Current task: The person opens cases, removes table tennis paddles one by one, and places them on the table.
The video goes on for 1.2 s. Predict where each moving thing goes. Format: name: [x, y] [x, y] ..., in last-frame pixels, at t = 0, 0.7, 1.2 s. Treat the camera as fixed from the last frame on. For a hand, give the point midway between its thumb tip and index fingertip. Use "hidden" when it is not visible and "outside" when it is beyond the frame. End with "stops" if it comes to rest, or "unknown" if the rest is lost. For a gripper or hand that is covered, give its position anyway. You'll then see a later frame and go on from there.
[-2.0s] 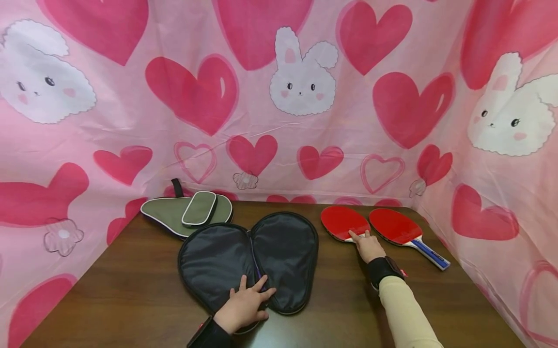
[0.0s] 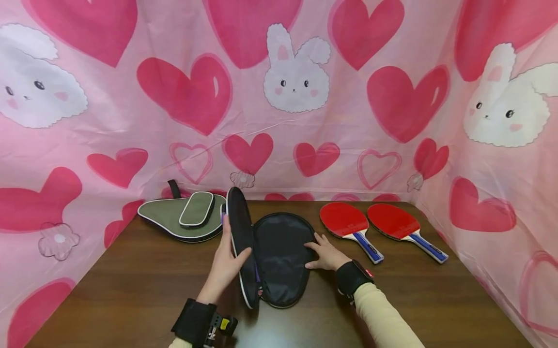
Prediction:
purple paddle case: [264, 255] [284, 255] [286, 257]
left hand: [233, 234] [292, 270] [295, 290]

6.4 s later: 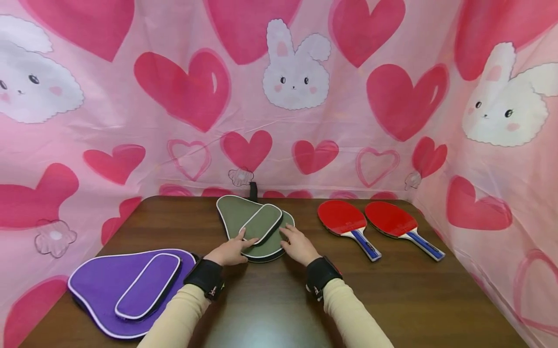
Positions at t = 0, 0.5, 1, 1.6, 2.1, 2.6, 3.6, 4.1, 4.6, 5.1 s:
olive green paddle case: [257, 227] [269, 231] [277, 236] [283, 246] [287, 248] [285, 248] [286, 248] [287, 248] [281, 250] [277, 253]
left hand: [247, 254] [256, 257] [256, 258] [256, 262] [265, 264] [281, 268] [282, 268] [280, 267] [274, 274] [278, 268]
right hand: [277, 237] [289, 233] [294, 243] [295, 263] [321, 254] [323, 274] [305, 297] [301, 299] [320, 273] [324, 268]

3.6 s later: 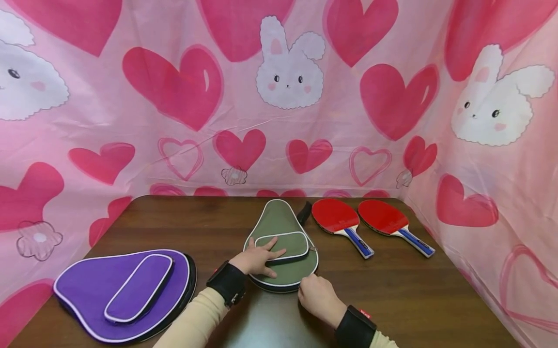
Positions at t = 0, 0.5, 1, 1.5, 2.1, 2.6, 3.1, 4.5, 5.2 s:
olive green paddle case: [281, 247] [281, 247] [275, 249] [272, 252] [272, 251] [273, 252] [273, 251] [265, 254] [265, 253]
left hand: [277, 267] [275, 266] [269, 273] [272, 267] [272, 263] [274, 263] [275, 263] [270, 263] [257, 256]
right hand: [300, 295] [296, 298] [314, 272] [318, 266] [317, 273] [314, 283] [311, 286] [314, 275] [309, 284]

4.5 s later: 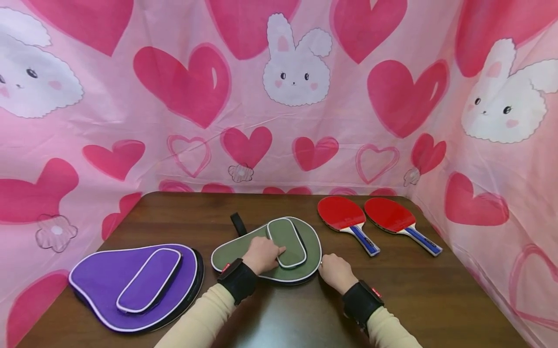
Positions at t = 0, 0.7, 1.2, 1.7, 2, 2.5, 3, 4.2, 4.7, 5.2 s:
left hand: [276, 259] [263, 253] [264, 267] [265, 267] [265, 268] [265, 268] [268, 277] [270, 283] [270, 272] [274, 269]
right hand: [320, 271] [314, 281] [318, 254] [315, 266] [312, 276] [303, 281] unknown

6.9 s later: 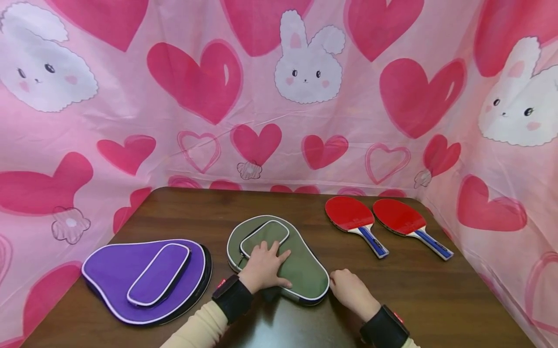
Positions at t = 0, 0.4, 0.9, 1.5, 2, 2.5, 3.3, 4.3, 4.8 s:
olive green paddle case: [276, 258] [278, 257] [274, 259] [275, 258] [278, 257] [278, 256] [279, 258] [290, 247] [293, 242]
left hand: [287, 271] [287, 269] [290, 272] [291, 270] [294, 265] [295, 265] [301, 287] [285, 263] [276, 249]
right hand: [329, 287] [335, 274] [334, 254] [339, 261] [334, 274] [329, 277] [273, 242] [297, 240] [299, 242]

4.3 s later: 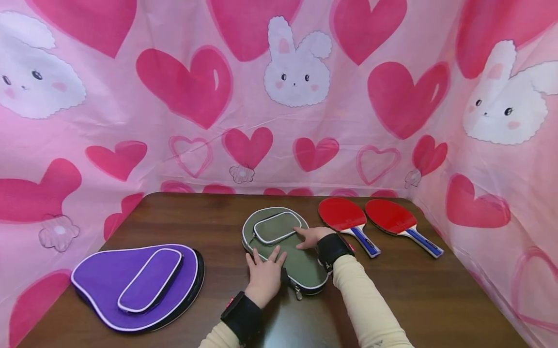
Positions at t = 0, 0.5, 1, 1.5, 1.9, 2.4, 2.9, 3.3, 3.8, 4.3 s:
olive green paddle case: [283, 248] [286, 244] [286, 244] [286, 244] [280, 238] [260, 244] [251, 248] stops
left hand: [278, 265] [269, 251] [276, 265] [289, 276] [271, 257] [209, 211] [187, 238] [185, 246] [236, 254] [253, 282]
right hand: [290, 241] [292, 244] [299, 238] [310, 236] [282, 214] [226, 269] [224, 297] [223, 297] [267, 240] [274, 245]

